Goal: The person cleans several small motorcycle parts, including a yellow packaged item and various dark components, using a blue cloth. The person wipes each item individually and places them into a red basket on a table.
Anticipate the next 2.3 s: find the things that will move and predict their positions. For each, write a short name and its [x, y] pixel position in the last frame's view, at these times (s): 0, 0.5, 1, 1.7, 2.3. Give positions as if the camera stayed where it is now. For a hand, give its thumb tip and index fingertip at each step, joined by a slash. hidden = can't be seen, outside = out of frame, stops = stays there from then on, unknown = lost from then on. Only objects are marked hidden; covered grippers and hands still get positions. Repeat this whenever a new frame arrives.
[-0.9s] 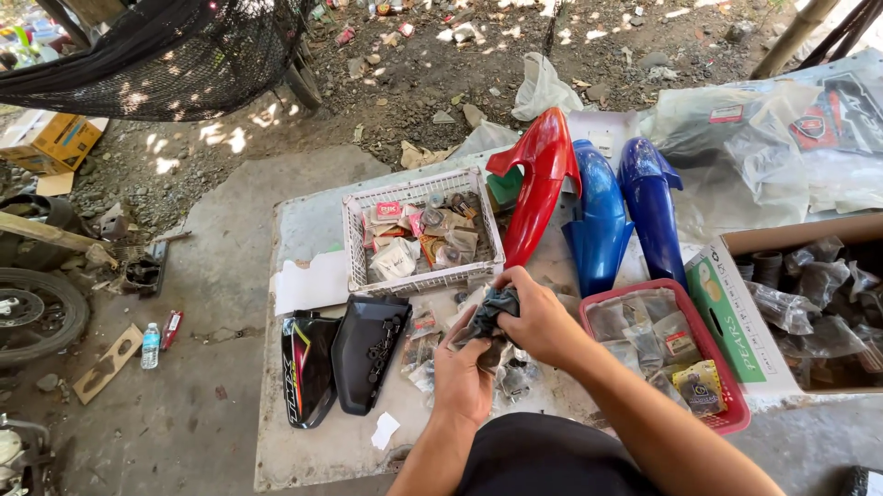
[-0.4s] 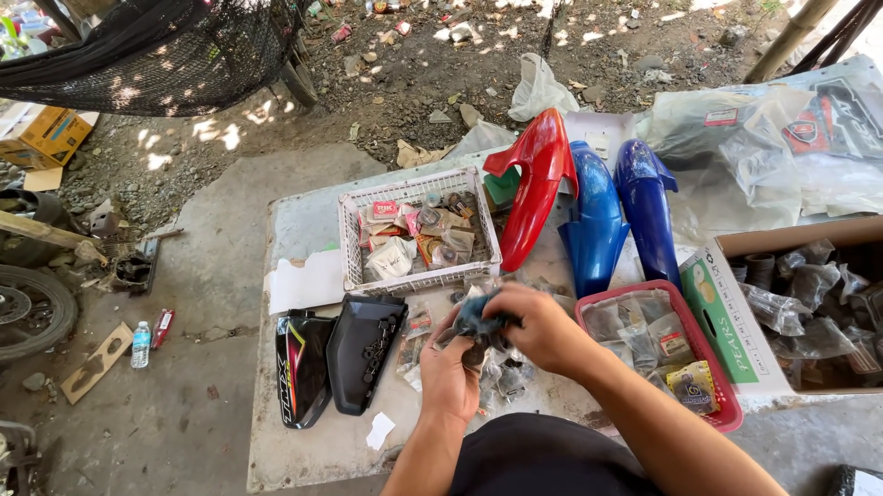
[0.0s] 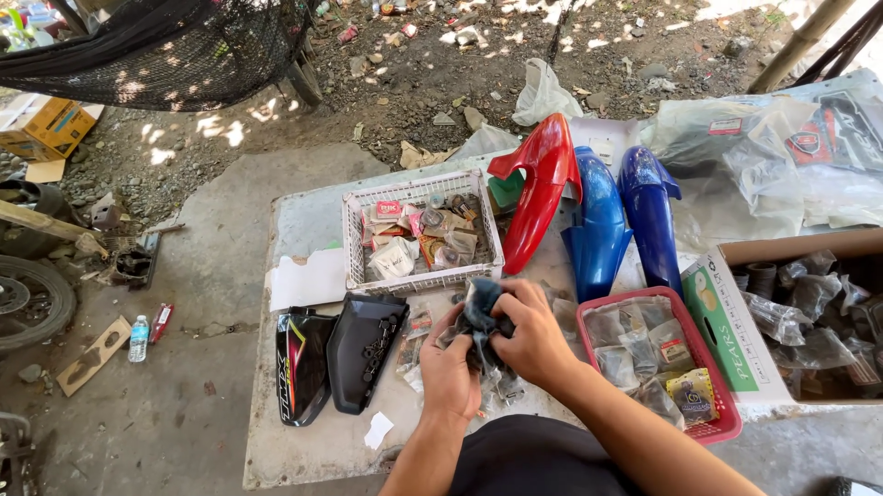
blue cloth: [481, 313] [491, 314] [473, 312] [485, 336] [522, 287]
dark part in clear plastic bag: [473, 351] [471, 344] [463, 343] [470, 331] [480, 326]
right hand: [497, 333]/[496, 320] [513, 321]/[509, 294] [475, 348]/[486, 343] [506, 358]/[472, 319] [527, 311]/[519, 288]

